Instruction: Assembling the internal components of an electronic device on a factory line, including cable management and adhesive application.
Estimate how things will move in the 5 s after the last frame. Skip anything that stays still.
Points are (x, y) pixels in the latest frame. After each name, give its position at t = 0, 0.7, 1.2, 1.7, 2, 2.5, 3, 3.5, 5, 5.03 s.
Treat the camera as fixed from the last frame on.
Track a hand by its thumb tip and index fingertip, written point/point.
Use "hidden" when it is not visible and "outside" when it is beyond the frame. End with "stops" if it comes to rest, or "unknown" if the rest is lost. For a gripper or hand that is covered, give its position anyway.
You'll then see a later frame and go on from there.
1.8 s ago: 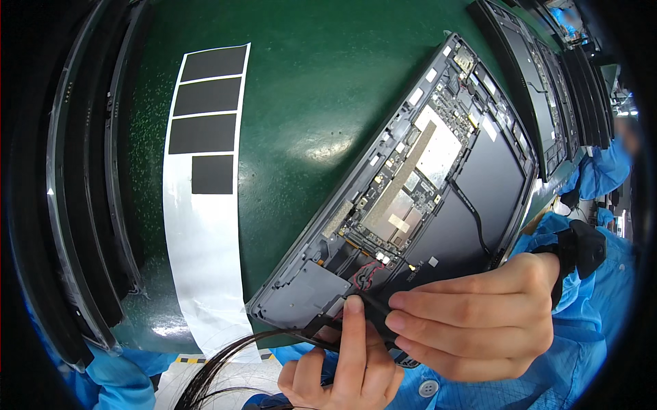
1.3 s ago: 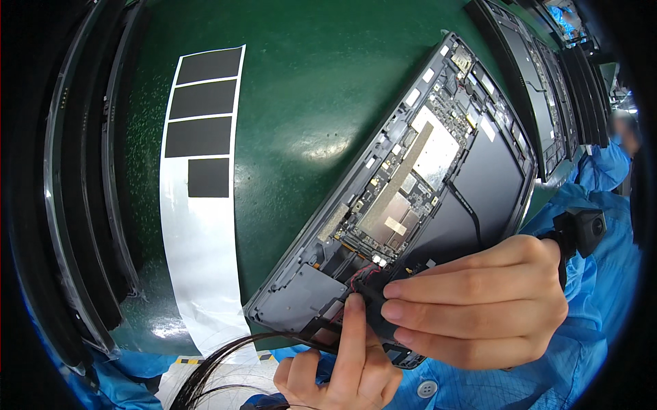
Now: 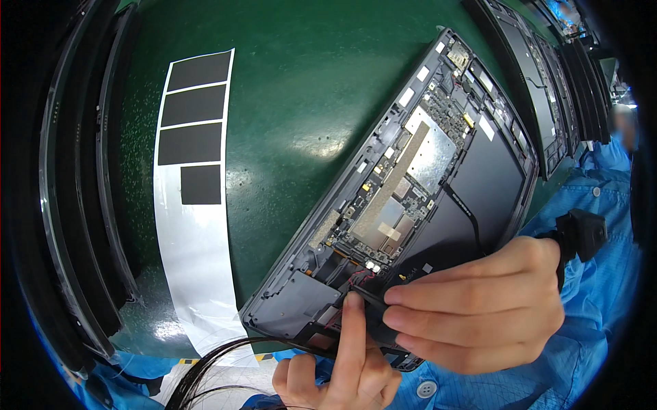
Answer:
open gray tablet chassis: (411, 200) (423, 199) (420, 196) (424, 196) (425, 194) (422, 196) (424, 195) (432, 193) stops
black tweezers: (376, 299) (389, 304) (391, 295) (471, 320) (489, 275) (482, 300) (488, 305) (483, 322) (466, 305) (467, 306)
left hand: (364, 344)/(352, 323) (376, 354)/(362, 335) (373, 341)/(362, 321) (374, 341)/(364, 321) (377, 352)/(369, 332) (382, 354)/(370, 337) (381, 353)/(370, 338) (381, 347)/(371, 340) (386, 336)/(374, 322) (387, 335)/(374, 320)
right hand: (433, 336)/(422, 328) (438, 326)/(426, 329) (436, 317)/(427, 321) (433, 304)/(426, 306) (437, 304)/(444, 272) (439, 296)/(440, 288) (443, 300)/(438, 292) (456, 329)/(451, 316) (451, 299)/(440, 288) (448, 300)/(437, 290)

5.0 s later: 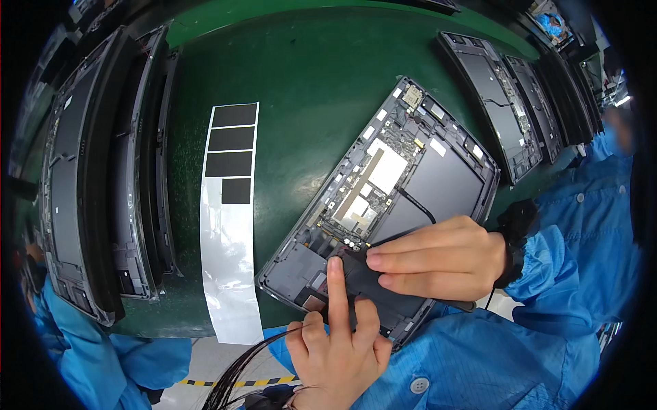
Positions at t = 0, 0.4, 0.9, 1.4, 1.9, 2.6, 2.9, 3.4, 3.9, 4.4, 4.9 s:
open gray tablet chassis: (390, 205) (394, 205) (391, 223) (394, 239) (404, 240) (397, 228) (398, 232) (397, 232) (396, 231) (430, 257) (430, 257)
white backing strip with black stickers: (228, 217) (228, 217) (228, 217) (228, 217) (228, 217) (228, 217) (228, 217) (228, 217) (228, 217) (229, 234) (301, 365)
black tweezers: (421, 285) (431, 282) (416, 275) (443, 227) (431, 260) hidden hidden hidden hidden (487, 257) (404, 338)
left hand: (367, 325)/(355, 310) (361, 334)/(335, 303) (360, 315)/(336, 264) (363, 284)/(343, 239) (317, 301)/(298, 256) (290, 325)/(275, 292) (234, 341)/(220, 331) (254, 340)/(239, 329) (247, 340)/(234, 328) (246, 328)/(245, 307) (350, 387)/(341, 376)
right hand: (406, 282)/(392, 270) (410, 285)/(396, 272) (389, 279)/(383, 269) (419, 231)/(419, 221) (409, 251)/(372, 243) (373, 262)/(331, 251) (361, 273)/(325, 263) (358, 280)/(332, 266) (352, 275)/(319, 267) (449, 265)/(431, 254) (347, 385)/(319, 352)

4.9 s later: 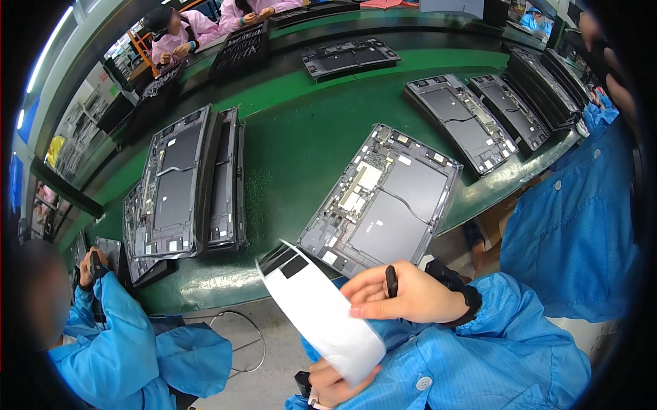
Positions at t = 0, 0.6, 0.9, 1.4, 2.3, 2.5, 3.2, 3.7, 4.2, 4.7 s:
white backing strip with black stickers: (319, 310) (324, 309) (335, 294) (348, 286) (400, 276) (398, 274) (396, 269) (338, 281) (290, 292) (284, 270)
black tweezers: (391, 281) (411, 298) (419, 360) (422, 368) (416, 334) (418, 324) (416, 317) (429, 295) (436, 282) (412, 266)
small black adhesive tape piece: hidden (350, 305) (361, 289) hidden hidden hidden hidden (380, 285) (387, 254) (360, 273)
left hand: (369, 366)/(361, 354) (334, 324)/(326, 308) (350, 322)/(340, 309) (374, 328)/(361, 327) (358, 313)/(337, 286) (360, 312)/(337, 282) (357, 309)/(339, 275) (310, 303)/(282, 274) (288, 284)/(267, 258) (341, 315)/(334, 294)
right hand: (348, 315)/(332, 296) (372, 321)/(373, 310) (381, 315)/(374, 311) (380, 324)/(380, 311) (377, 318)/(377, 304) (376, 315)/(376, 300) (375, 309)/(373, 296) (392, 297)/(386, 285) (400, 266)/(399, 258) (380, 286)/(379, 282)

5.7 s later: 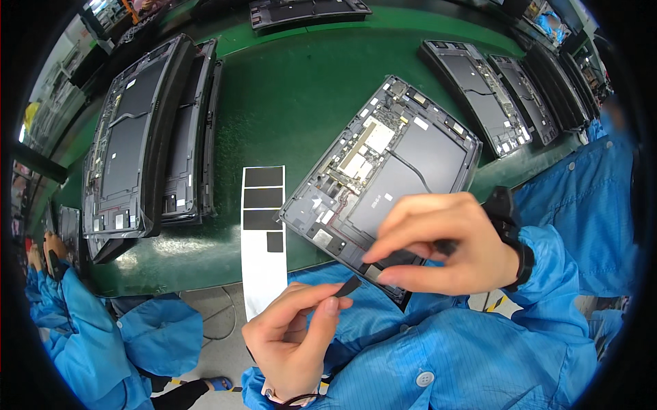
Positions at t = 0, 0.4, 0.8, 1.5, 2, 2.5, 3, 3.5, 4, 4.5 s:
black tweezers: (443, 247) (423, 230) (377, 177) (371, 186) (365, 193) (358, 211) (355, 214) (354, 214) (416, 156) (473, 246)
small black adhesive tape piece: (348, 287) (356, 283) (338, 219) (338, 222) (339, 222) hidden hidden hidden hidden hidden
left hand: (333, 302)/(335, 283) (325, 303)/(321, 281) (325, 278)/(310, 247) (335, 273)/(324, 234) (326, 282)/(329, 231) (323, 274)/(329, 229) (322, 275)/(328, 232) (322, 272)/(326, 230) (325, 265)/(336, 211) (312, 271)/(328, 213)
right hand: (387, 274)/(372, 256) (371, 282)/(370, 277) (347, 212)/(356, 211) (346, 212)/(349, 209) (350, 214)/(351, 209) (347, 220)/(352, 206) (347, 220)/(355, 207) (348, 219)/(355, 205) (378, 188)/(397, 183) (448, 242)/(432, 245)

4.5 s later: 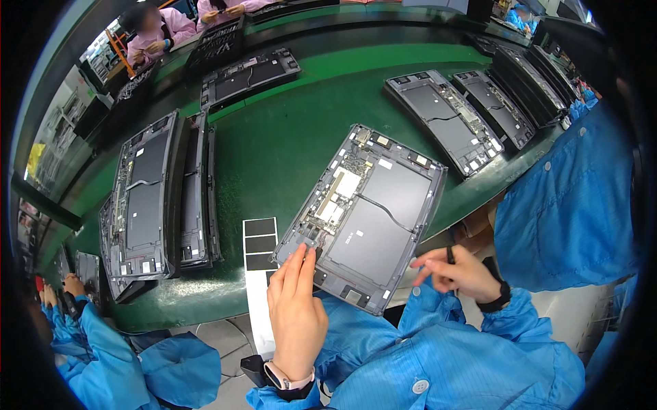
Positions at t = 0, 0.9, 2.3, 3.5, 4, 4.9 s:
open gray tablet chassis: (364, 217) (364, 150) (311, 37) stops
open gray tablet chassis: (249, 79) (249, 79) (239, 90) (348, 175) (326, 186) (326, 186)
white backing strip with black stickers: (260, 285) (282, 286) (287, 221) (259, 224) (261, 221) (267, 221)
black tweezers: (451, 261) (451, 198) hidden (459, 162) (384, 51) (374, 56)
left hand: (305, 299)/(312, 250) (266, 320)/(264, 311) (272, 265)/(267, 256) (256, 261)/(246, 248) (256, 261)/(246, 248) (266, 262)/(257, 249)
right hand: (425, 261)/(413, 266) (428, 196)/(424, 191) (272, 87)/(284, 89) (440, 181)/(431, 174) (366, 64)/(376, 68) (350, 37)/(350, 43)

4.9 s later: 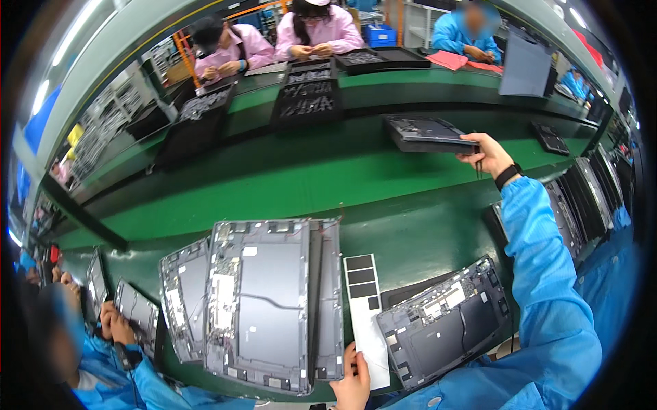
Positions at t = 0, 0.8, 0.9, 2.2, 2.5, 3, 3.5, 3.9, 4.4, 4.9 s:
open gray tablet chassis: (431, 133) (246, 301) (253, 300) (255, 284) stops
white backing strip with black stickers: (366, 320) (367, 284) (366, 283) (353, 302) stops
black tweezers: (478, 162) (331, 354) (335, 354) (508, 316) (486, 315) (450, 338) (457, 325) (497, 357) (496, 340) (486, 343)
left hand: (361, 355)/(355, 343) (374, 344)/(365, 343) (373, 345)/(364, 343) (378, 361)/(369, 348) (389, 348)/(377, 333) (401, 350)/(386, 334) (396, 349)/(381, 334) (376, 335)/(373, 313) (375, 324)/(369, 288) (371, 296)/(372, 267)
right hand: (461, 135)/(458, 139) (282, 348)/(282, 328) (289, 347)/(289, 328) (491, 330)/(486, 321) (460, 336)/(456, 319) (427, 359)/(421, 346) (432, 349)/(428, 338) (486, 355)/(477, 352) (486, 349)/(474, 341) (474, 353)/(463, 347)

